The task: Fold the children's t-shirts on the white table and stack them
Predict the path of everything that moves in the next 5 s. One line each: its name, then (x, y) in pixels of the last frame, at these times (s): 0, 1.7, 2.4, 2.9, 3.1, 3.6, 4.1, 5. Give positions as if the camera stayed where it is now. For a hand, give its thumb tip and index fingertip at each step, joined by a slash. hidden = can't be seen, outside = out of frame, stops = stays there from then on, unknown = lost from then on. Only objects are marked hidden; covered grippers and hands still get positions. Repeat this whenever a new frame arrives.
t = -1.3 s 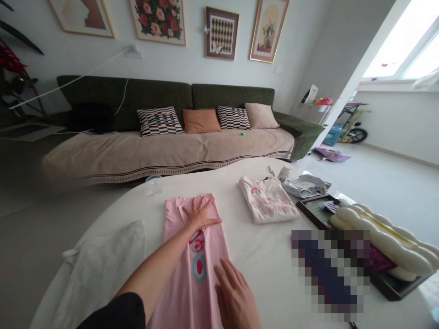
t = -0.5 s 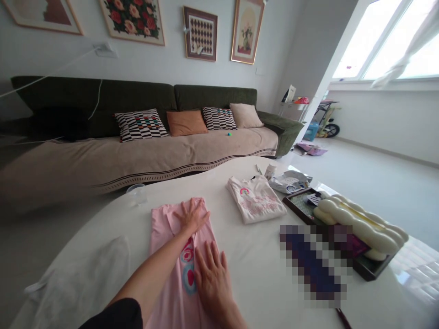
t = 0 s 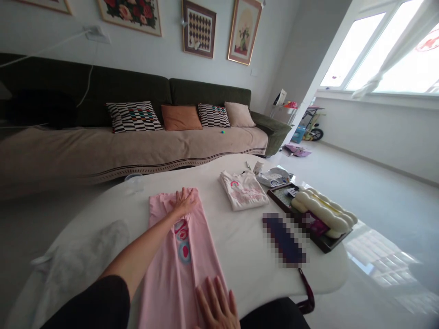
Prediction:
pink children's t-shirt: (180, 260) outside (183, 281) (188, 271) (183, 278) (184, 276) (184, 277) (187, 276)
left hand: (196, 203)/(192, 193) outside (150, 247)/(154, 243) (152, 239)/(152, 234) (169, 256)/(171, 236) (179, 266)/(179, 242) (181, 265)/(176, 241) (182, 262)/(178, 241)

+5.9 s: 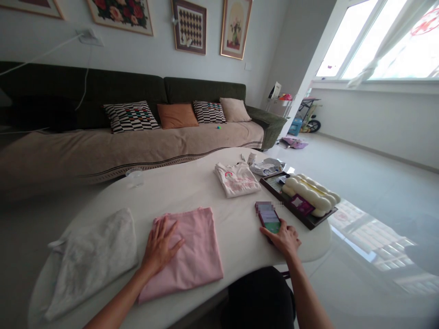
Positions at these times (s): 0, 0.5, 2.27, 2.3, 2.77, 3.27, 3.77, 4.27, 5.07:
pink children's t-shirt: (185, 252) (185, 252) (182, 243) (183, 246) (184, 247) (185, 257) (193, 268) (198, 262) (240, 173)
right hand: (264, 227)/(281, 221) (264, 228)/(282, 220) (226, 247)/(214, 239) (226, 252)/(213, 242) (174, 290)/(173, 284) (203, 240)/(200, 226) (221, 255)/(225, 241) (229, 255)/(229, 259) (254, 168)/(255, 166)

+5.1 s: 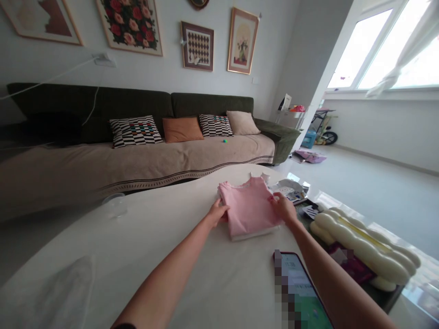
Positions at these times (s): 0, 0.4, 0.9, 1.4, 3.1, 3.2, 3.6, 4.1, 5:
pink children's t-shirt: (250, 207) (248, 208) (243, 213) stops
light gray children's t-shirt: (58, 300) (58, 300) outside outside hidden outside (113, 263) outside outside
left hand: (231, 208)/(225, 201) (217, 230)/(213, 220) outside outside unknown
right hand: (270, 198)/(271, 194) (235, 222)/(237, 208) outside/(169, 320) outside unknown

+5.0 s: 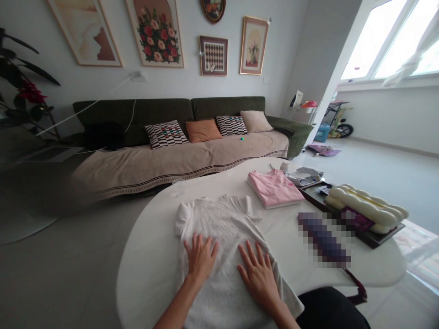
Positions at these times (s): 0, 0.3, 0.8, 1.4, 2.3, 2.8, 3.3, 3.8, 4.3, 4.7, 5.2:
light gray children's t-shirt: (228, 260) (227, 252) (227, 249) (229, 240) (219, 242) (220, 242) (219, 243) (219, 244) (220, 245) (221, 243) (230, 239)
left hand: (217, 243)/(213, 236) (221, 225)/(217, 213) (222, 226)/(216, 213) unknown
right hand: (239, 266)/(241, 246) (238, 266)/(240, 247) (253, 206)/(258, 201) (253, 195)/(254, 189) (223, 211)/(227, 201) (224, 210)/(228, 200) unknown

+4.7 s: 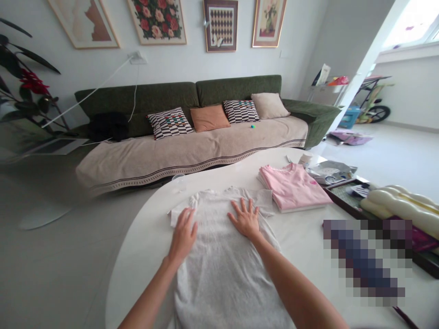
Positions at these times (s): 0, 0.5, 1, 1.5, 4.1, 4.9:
light gray children's t-shirt: (224, 256) (236, 250) (240, 262) (236, 260) (258, 262) (248, 259)
left hand: (194, 223)/(193, 211) (219, 235)/(213, 217) (220, 233)/(212, 216) (223, 299)/(221, 268) (203, 200)/(204, 192) (189, 208)/(186, 210)

